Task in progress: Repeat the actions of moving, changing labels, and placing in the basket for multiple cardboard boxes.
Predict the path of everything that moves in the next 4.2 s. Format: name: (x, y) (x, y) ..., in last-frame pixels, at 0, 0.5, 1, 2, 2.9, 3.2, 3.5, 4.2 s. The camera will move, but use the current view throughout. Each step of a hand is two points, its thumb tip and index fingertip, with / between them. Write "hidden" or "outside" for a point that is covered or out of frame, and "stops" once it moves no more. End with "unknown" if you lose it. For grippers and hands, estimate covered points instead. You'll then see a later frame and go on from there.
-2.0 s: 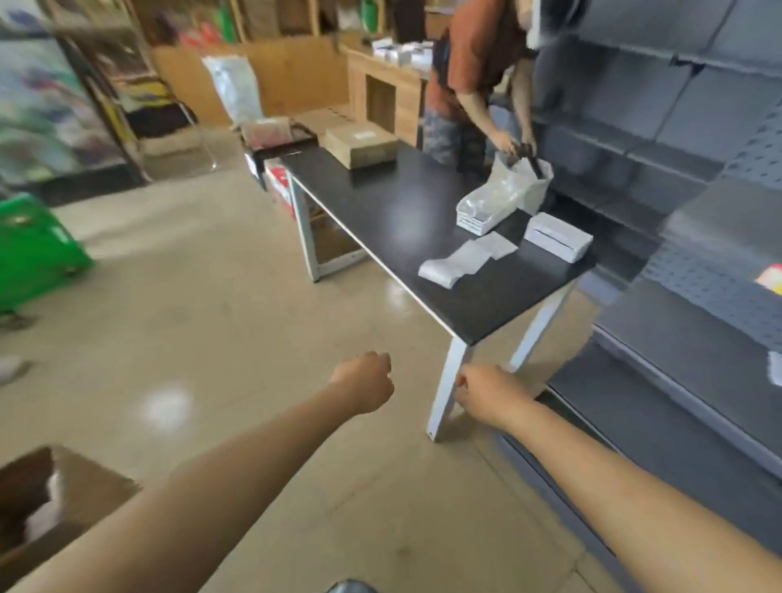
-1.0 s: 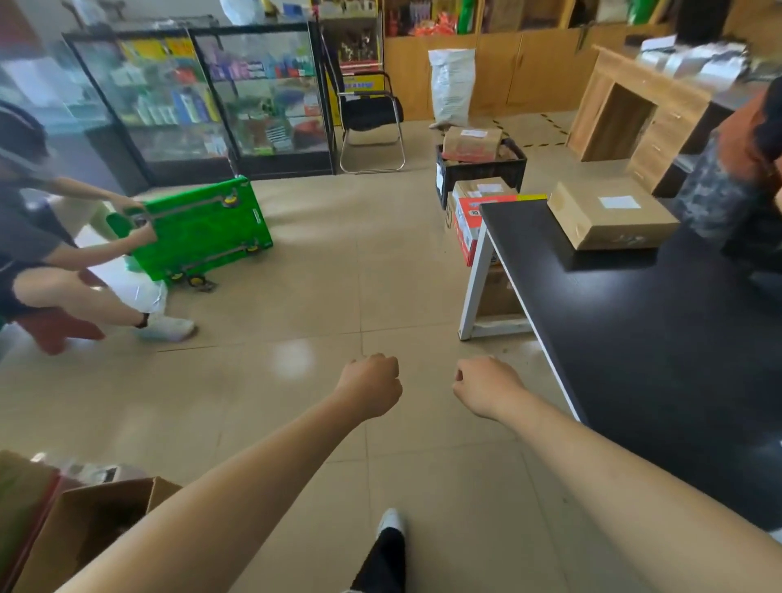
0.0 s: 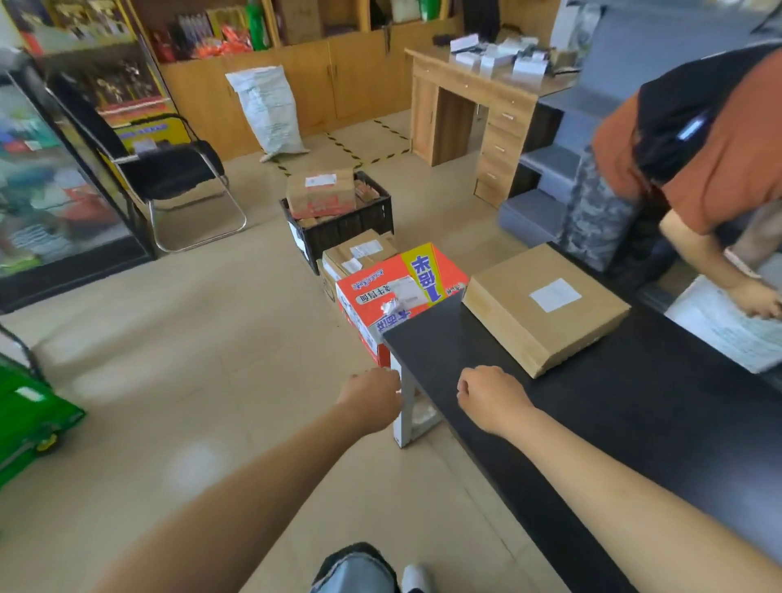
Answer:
flat brown cardboard box: (545, 307) (545, 307) (545, 307) (606, 356) (711, 484) (720, 484) stops
narrow white label: (555, 295) (555, 295) (555, 295) (627, 349) (752, 486) stops
left hand: (396, 387)/(392, 383) (464, 291)/(464, 297) (519, 275)/(519, 279) (571, 311)/(559, 300) (667, 420)/(649, 411) (687, 431)/(685, 395) (695, 446)/(698, 408) (689, 447)/(694, 409)
right hand: (463, 385)/(464, 386) (524, 335)/(519, 345) (577, 340)/(574, 347) (669, 383)/(684, 398) outside outside outside outside

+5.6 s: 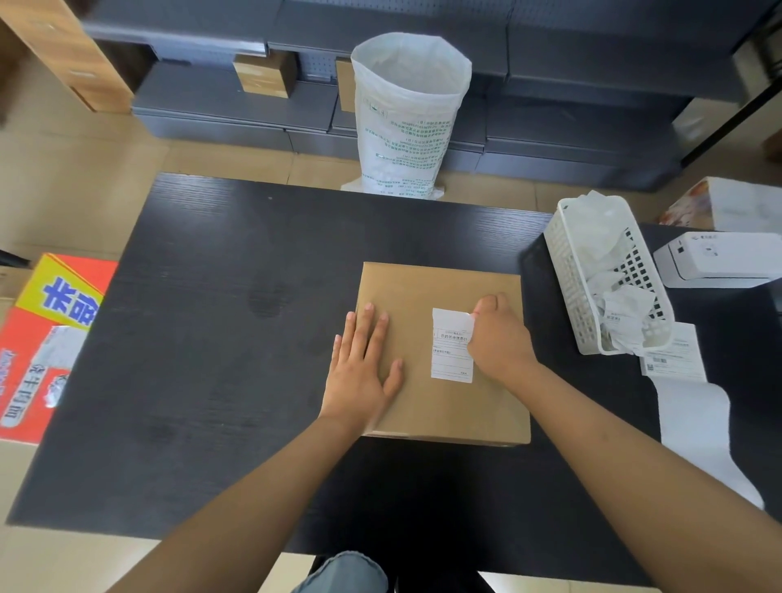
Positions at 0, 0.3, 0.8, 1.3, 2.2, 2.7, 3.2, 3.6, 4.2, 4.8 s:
narrow white label: (452, 345) (452, 345) (451, 346) (448, 358) (574, 348) (639, 306) (634, 301) (645, 305) hidden hidden
left hand: (396, 359)/(379, 312) (397, 358)/(379, 312) (396, 358)/(382, 313) (402, 358)/(386, 312) (403, 354)/(389, 311) (404, 358)/(387, 313) (417, 362)/(390, 313) (406, 357)/(389, 313) (425, 338)/(425, 323) (636, 379)/(626, 361)
right hand: (481, 330)/(479, 317) (471, 318)/(472, 309) (476, 329)/(471, 327) (469, 356)/(467, 353) (594, 351)/(607, 336) (650, 311)/(647, 311) (618, 326)/(605, 322) (638, 340)/(638, 329) (599, 348)/(591, 339) outside/(757, 388)

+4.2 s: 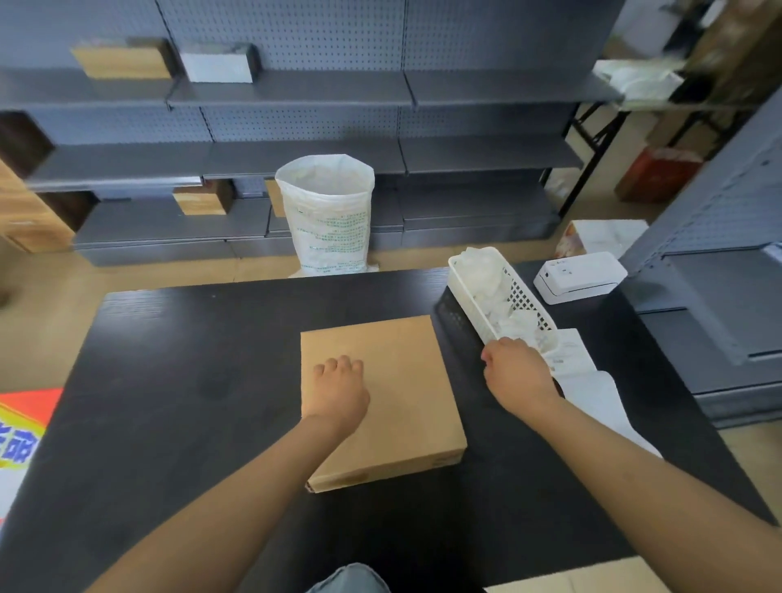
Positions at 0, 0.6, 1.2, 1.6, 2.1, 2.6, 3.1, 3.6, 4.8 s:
white shipping label with barcode: (568, 352) (568, 352) (568, 352) (568, 352) (568, 352) (580, 343) (614, 342) (624, 342) (590, 273)
long white backing paper strip: (605, 406) (605, 406) (605, 406) (605, 406) (620, 441) (637, 436) (670, 427) (688, 430) (676, 421)
left hand: (355, 377)/(356, 368) (520, 372)/(513, 361) (580, 364)/(571, 356) (585, 377)/(581, 365) (574, 382)/(574, 372) (600, 359)/(590, 344) (644, 357)/(626, 358) (646, 351)/(631, 354) (597, 272)/(606, 278)
right hand: (490, 355)/(486, 351) (623, 368)/(608, 359) (656, 362)/(642, 357) (633, 371)/(623, 365) (600, 371)/(609, 386) (607, 371)/(598, 369) (647, 372)/(643, 370) (650, 371)/(659, 380) (665, 390)/(656, 346)

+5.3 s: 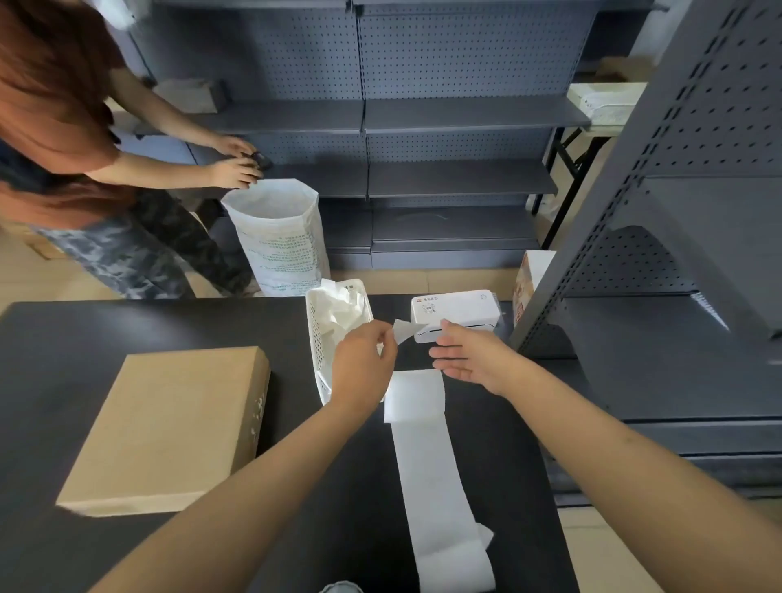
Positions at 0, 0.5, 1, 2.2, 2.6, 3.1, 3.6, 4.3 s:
white shipping label with barcode: (406, 330) (369, 351) (190, 383) (168, 414) (162, 411) (157, 414) (155, 415) (166, 417)
left hand: (386, 328)/(393, 333) (362, 376)/(364, 371) (134, 382)/(146, 391) (146, 416)/(128, 407) (150, 416)/(162, 387) (139, 418)/(143, 383) (128, 435)/(137, 397) (90, 429)/(83, 418)
right hand: (436, 324)/(433, 342) (394, 344)/(393, 350) (214, 383)/(219, 378) (195, 405)/(211, 395) (167, 415)/(191, 378) (174, 420)/(200, 382) (182, 432)/(201, 396) (217, 417)/(261, 406)

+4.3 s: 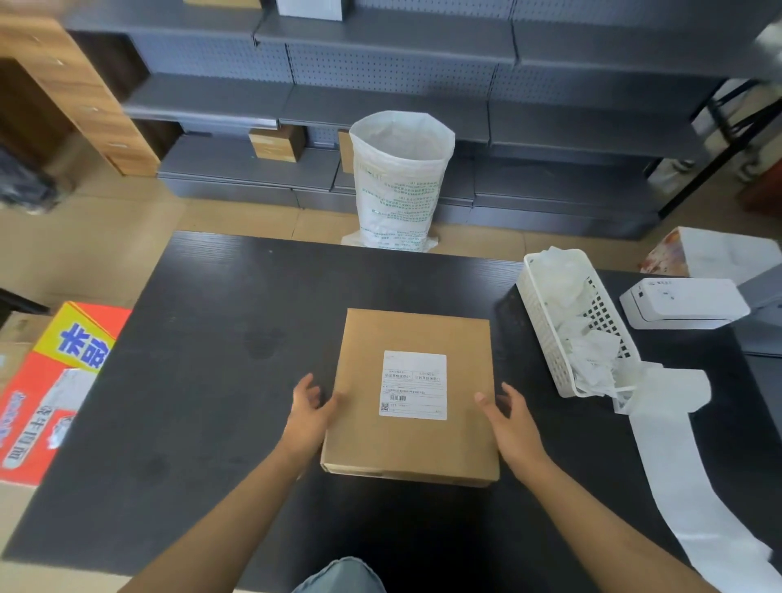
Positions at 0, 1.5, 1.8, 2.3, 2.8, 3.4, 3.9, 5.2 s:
flat brown cardboard box: (413, 395) (750, 477) outside outside outside outside outside outside
white shipping label with barcode: (413, 385) outside outside outside outside outside outside outside
left hand: (346, 390)/(317, 373) (685, 413)/(630, 383) outside outside outside outside outside outside
right hand: (477, 394)/(501, 383) outside outside outside outside outside outside outside

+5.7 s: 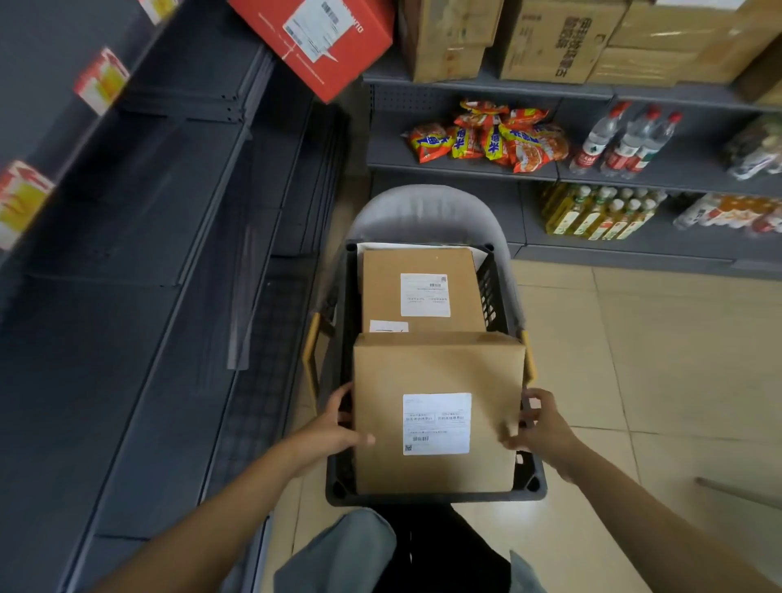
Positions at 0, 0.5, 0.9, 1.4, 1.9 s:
flat brown cardboard box: (436, 412) (435, 412) (439, 429) (435, 447) (431, 449)
left hand: (378, 443)/(353, 384) (350, 376)/(353, 387) (369, 412)/(372, 414) (389, 430)/(360, 412) (390, 435)/(366, 420)
right hand: (505, 449)/(519, 400) (523, 364)/(504, 398) (516, 428)/(512, 431) (490, 453)/(494, 440) (480, 448)/(486, 436)

